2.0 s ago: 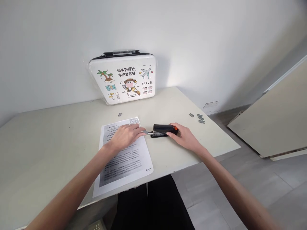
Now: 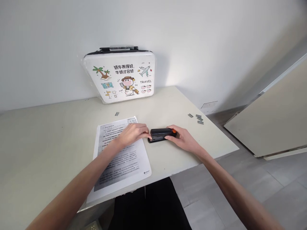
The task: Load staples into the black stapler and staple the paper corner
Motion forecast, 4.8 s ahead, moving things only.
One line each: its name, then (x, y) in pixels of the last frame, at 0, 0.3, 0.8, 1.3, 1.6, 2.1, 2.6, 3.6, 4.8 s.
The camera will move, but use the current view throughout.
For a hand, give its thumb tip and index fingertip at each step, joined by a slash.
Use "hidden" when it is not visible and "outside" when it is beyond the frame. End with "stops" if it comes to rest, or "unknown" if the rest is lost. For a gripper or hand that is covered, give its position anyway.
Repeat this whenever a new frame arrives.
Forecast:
black stapler with orange button: (162, 134) (161, 134) (161, 136) (162, 138) (161, 139) (154, 143) (153, 145) stops
printed paper sheets: (119, 157) (119, 157) (118, 160) (130, 163) (129, 167) (131, 167) (132, 167) hidden (133, 165)
left hand: (153, 136)/(147, 136) (138, 156)/(140, 145) (124, 200)/(135, 178) (136, 207)/(145, 178) (142, 161)/(143, 141) (155, 153)/(153, 132) (157, 154)/(154, 134) unknown
right hand: (166, 136)/(165, 132) (166, 136)/(165, 133) (165, 138)/(164, 134) (165, 141)/(164, 136) (162, 132)/(160, 131) (142, 131)/(141, 134) (141, 133)/(141, 135) stops

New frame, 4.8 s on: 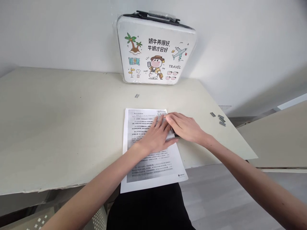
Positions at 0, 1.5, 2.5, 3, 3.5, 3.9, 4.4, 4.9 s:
black stapler with orange button: (177, 133) (185, 127) (183, 128) (183, 128) (177, 129) (185, 130) (189, 130) (192, 128)
printed paper sheets: (151, 148) (150, 150) (151, 149) (151, 148) (148, 149) (142, 149) (148, 151) (159, 148)
left hand: (180, 141)/(177, 122) (177, 140)/(175, 121) (176, 139)/(172, 123) (176, 140)/(172, 122) (174, 139)/(170, 123) (164, 133)/(164, 123) (142, 145)/(145, 128) (137, 170)/(142, 145)
right hand: (169, 118)/(164, 121) (167, 118)/(163, 119) (166, 122)/(161, 116) (164, 124)/(160, 116) (177, 123)/(171, 121) (185, 133)/(185, 126) (190, 133)/(189, 127) (194, 131)/(194, 126)

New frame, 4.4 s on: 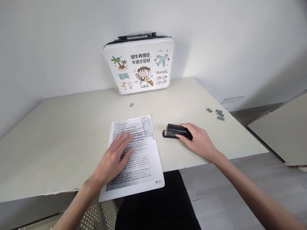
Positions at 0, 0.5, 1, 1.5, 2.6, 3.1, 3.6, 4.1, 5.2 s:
black stapler with orange button: (177, 132) (178, 129) (183, 123) (183, 123) (142, 115) (143, 116) (144, 113) (138, 117) (147, 109)
printed paper sheets: (133, 155) (143, 152) (167, 120) (186, 113) (184, 115) stops
left hand: (132, 151)/(135, 134) (129, 174)/(130, 151) (165, 140)/(159, 120) (178, 127)/(176, 113) (117, 108)/(121, 108) (107, 108)/(111, 107) (115, 105)/(121, 108) (120, 110)/(128, 111) (120, 109)/(125, 108)
right hand: (178, 134)/(178, 128) (181, 132)/(181, 127) (187, 126)/(188, 121) (186, 125)/(188, 119) (147, 107)/(144, 111) (149, 108)/(146, 111) (143, 116)/(144, 113) (142, 117)/(135, 121) (145, 112)/(149, 109)

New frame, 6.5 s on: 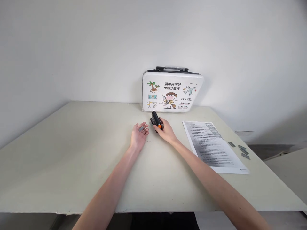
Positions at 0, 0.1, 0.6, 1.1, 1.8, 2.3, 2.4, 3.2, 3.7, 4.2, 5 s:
printed paper sheets: (211, 145) (211, 145) (211, 145) (211, 145) (211, 145) (211, 145) (211, 145) (215, 142) (195, 164) (185, 179) (158, 173)
strip of staples: (141, 129) (144, 130) (154, 133) hidden hidden hidden hidden hidden hidden hidden hidden
left hand: (139, 124)/(145, 123) (142, 124)/(148, 124) (152, 125)/(159, 129) (156, 122)/(161, 129) (166, 128)/(163, 134) (170, 134)/(160, 139) (169, 133)/(163, 139) (168, 139)/(166, 134) (171, 139)/(170, 137) (172, 143)/(170, 139) (172, 148)/(171, 138)
right hand: (155, 125)/(156, 119) (159, 127)/(160, 118) (156, 134)/(153, 131) (210, 133)/(209, 133) (230, 153)/(225, 151) (224, 159)/(219, 155) (225, 159)/(220, 155) (220, 160)/(216, 153) (201, 186)/(194, 177) (198, 180)/(192, 169) (169, 131)/(172, 125)

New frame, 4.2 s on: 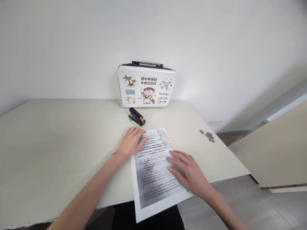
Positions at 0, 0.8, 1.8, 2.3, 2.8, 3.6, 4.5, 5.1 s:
black stapler with orange button: (137, 117) (137, 117) (168, 130) (173, 135) stops
printed paper sheets: (157, 169) (132, 168) (134, 164) stops
strip of staples: hidden hidden (131, 119) (131, 119) (131, 119) (131, 118) (149, 130) hidden
left hand: (148, 138)/(147, 134) (149, 143)/(149, 134) (146, 140)/(147, 132) (143, 137)/(146, 131) (139, 137)/(143, 130) (132, 119)/(131, 120) (152, 130)/(153, 131) (163, 137)/(160, 135)
right hand: (171, 169)/(166, 159) (147, 127)/(149, 122) (172, 132)/(170, 129) (177, 138)/(176, 136) (178, 127)/(174, 133) (179, 126)/(173, 132) (178, 126)/(173, 133) (174, 135)/(171, 133)

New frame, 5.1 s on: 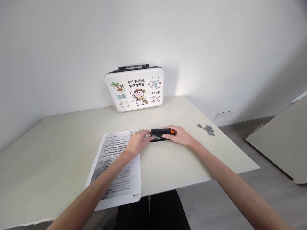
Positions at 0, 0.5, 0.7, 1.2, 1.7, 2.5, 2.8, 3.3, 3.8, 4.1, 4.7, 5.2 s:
strip of staples: hidden hidden hidden (128, 144) (132, 139) (137, 135) (138, 134) (145, 137) stops
left hand: (154, 137)/(152, 136) (143, 138)/(142, 138) (139, 137)/(138, 137) (132, 136)/(138, 137) (134, 134)/(139, 137) (138, 137)/(140, 135) (139, 136)/(140, 134) (145, 138)/(144, 137) (146, 138)/(146, 139) (144, 138)/(144, 139) (147, 137)/(146, 138) (146, 141)/(146, 140)

